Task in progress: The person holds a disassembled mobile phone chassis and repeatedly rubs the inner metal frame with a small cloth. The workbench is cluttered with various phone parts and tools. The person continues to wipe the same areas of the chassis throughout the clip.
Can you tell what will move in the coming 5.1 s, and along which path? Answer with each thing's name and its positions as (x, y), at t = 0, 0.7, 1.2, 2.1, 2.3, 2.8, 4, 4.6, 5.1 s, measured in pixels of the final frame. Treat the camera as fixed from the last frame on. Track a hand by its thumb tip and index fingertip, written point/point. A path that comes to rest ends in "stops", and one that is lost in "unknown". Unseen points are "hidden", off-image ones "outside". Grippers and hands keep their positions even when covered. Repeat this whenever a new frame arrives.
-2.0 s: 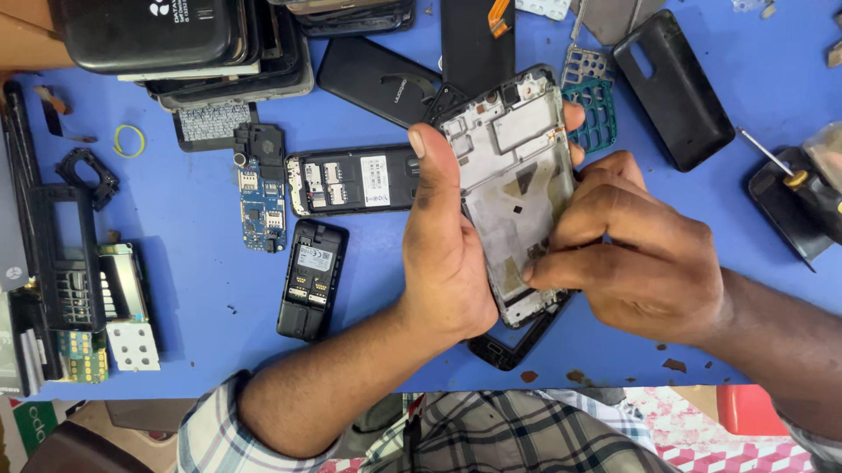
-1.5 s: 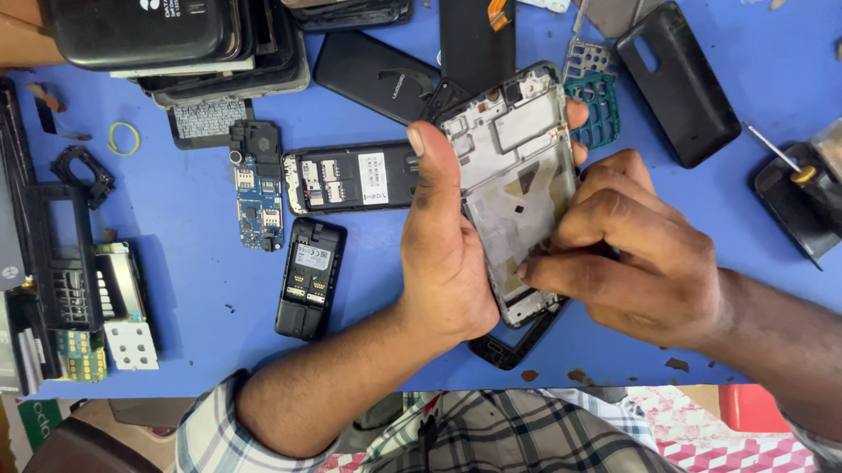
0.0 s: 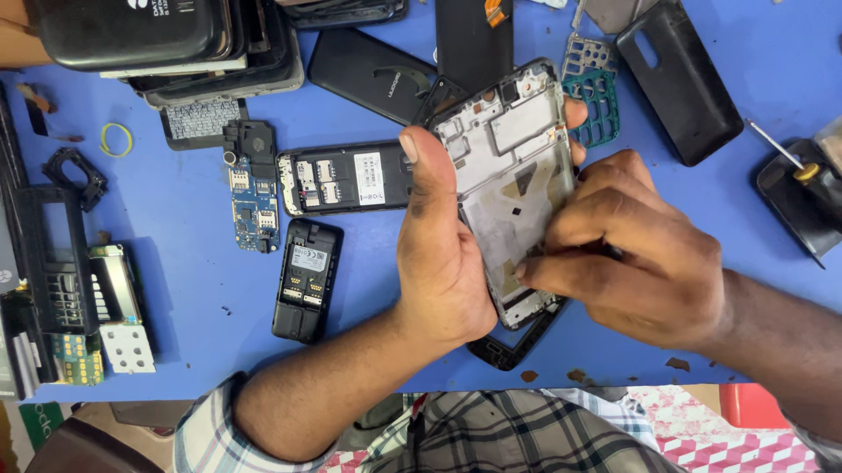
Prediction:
left hand: (394, 147)/(536, 142) (388, 143)/(534, 139) (388, 143)/(536, 138) (386, 138)/(531, 136) (380, 141)/(524, 129) (382, 131)/(532, 133) (383, 144)/(532, 129) (364, 153)/(519, 129) (381, 166)/(532, 138)
right hand: (537, 276)/(526, 267) (539, 287)/(528, 270) (550, 271)/(529, 256) (550, 265)/(534, 258) (548, 291)/(530, 270) (541, 263)/(527, 264) (541, 273)/(528, 264) (540, 303)/(529, 287) (553, 246)/(537, 256)

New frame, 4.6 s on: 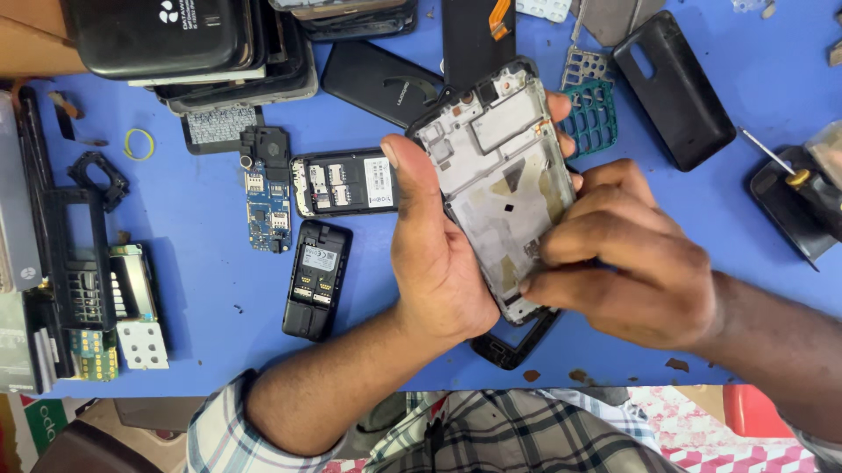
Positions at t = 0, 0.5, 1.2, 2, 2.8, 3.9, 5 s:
silver metal phone chassis: (503, 192) (510, 199) (512, 192) (507, 188) (514, 195) (520, 201) (514, 203)
left hand: (376, 156)/(521, 134) (392, 168)/(533, 143) (392, 170)/(534, 144) (397, 166)/(524, 134) (403, 177)/(529, 152) (408, 171)/(547, 152) (408, 160)/(541, 152)
right hand: (542, 299)/(531, 283) (555, 245)/(538, 253) (564, 239)/(547, 247) (554, 245)/(546, 241) (553, 248)/(538, 251) (548, 247)/(544, 259) (523, 281)/(534, 269)

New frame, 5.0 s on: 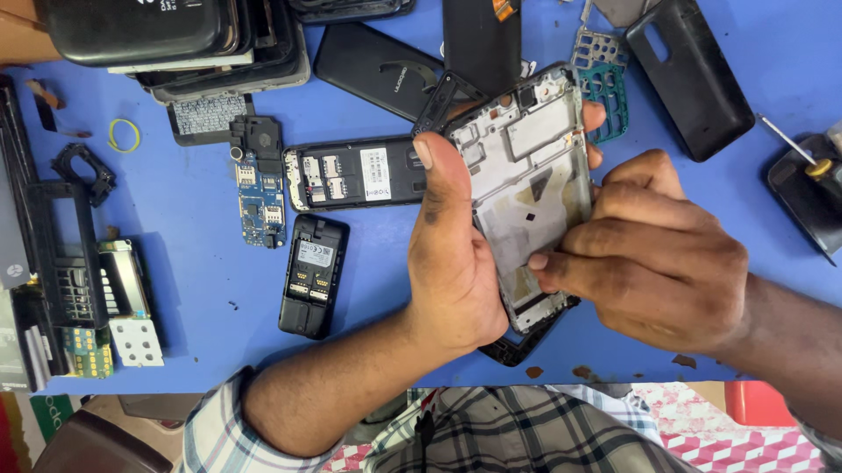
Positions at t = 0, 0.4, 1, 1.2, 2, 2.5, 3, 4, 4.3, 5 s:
right hand: (531, 280)/(543, 268) (538, 287)/(541, 279) (542, 261)/(543, 262) (538, 279)/(539, 273) (550, 298)/(552, 293) (535, 269)/(543, 268) (540, 257)/(545, 266) (540, 273)/(542, 276) (543, 257)/(549, 263) (534, 256)/(544, 267)

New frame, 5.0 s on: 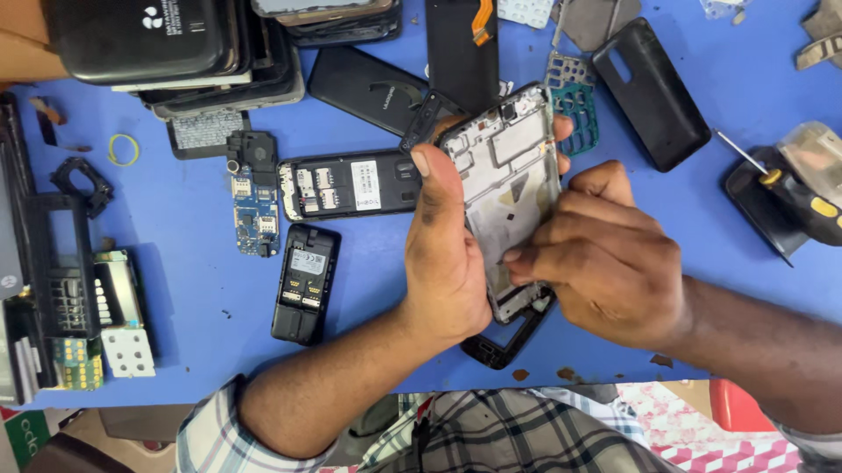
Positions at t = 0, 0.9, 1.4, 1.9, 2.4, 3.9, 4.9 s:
right hand: (518, 258)/(527, 267) (518, 284)/(522, 287) (511, 277)/(519, 275) (504, 263)/(519, 267) (518, 258)/(529, 263) (505, 273)/(521, 269) (511, 283)/(526, 288)

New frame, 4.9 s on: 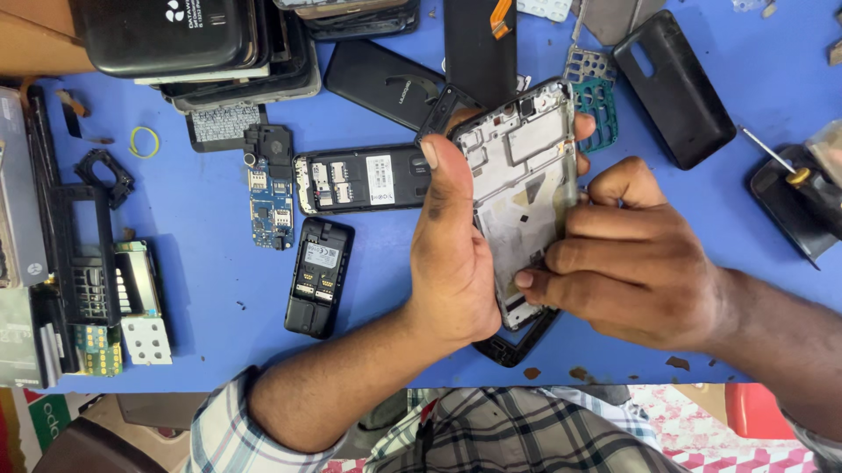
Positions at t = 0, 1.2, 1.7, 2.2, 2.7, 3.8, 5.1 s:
right hand: (522, 284)/(538, 289) (526, 277)/(537, 277) (529, 294)/(547, 291) (530, 288)/(532, 284) (538, 303)/(549, 292) (521, 292)/(525, 280) (534, 314)/(536, 302)

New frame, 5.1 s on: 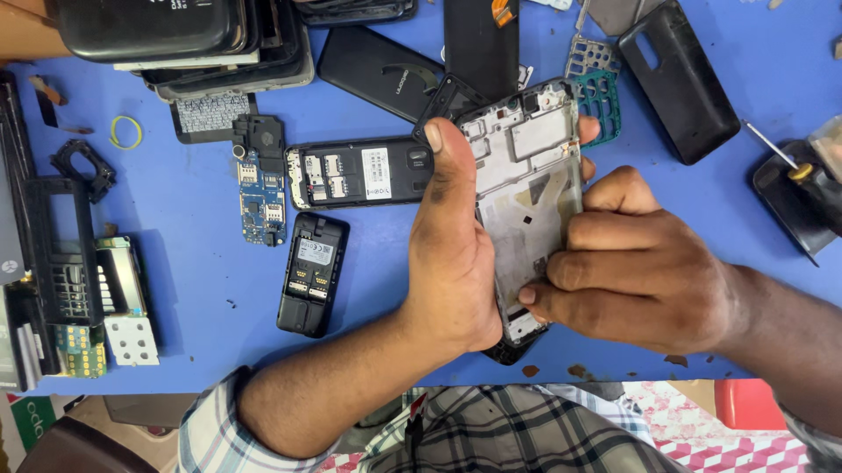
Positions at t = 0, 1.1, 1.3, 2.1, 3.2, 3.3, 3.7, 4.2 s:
left hand: (422, 138)/(562, 153) (420, 136)/(556, 155) (423, 142)/(556, 152) (418, 144)/(558, 162) (416, 139)/(551, 132) (419, 143)/(546, 139) (423, 145)/(549, 152) (425, 141)/(551, 149)
right hand: (534, 314)/(537, 302) (541, 325)/(537, 310) (527, 299)/(531, 282) (527, 320)/(530, 302) (551, 285)/(542, 277) (547, 282)/(541, 277) (530, 305)/(530, 291) (536, 278)/(534, 279)

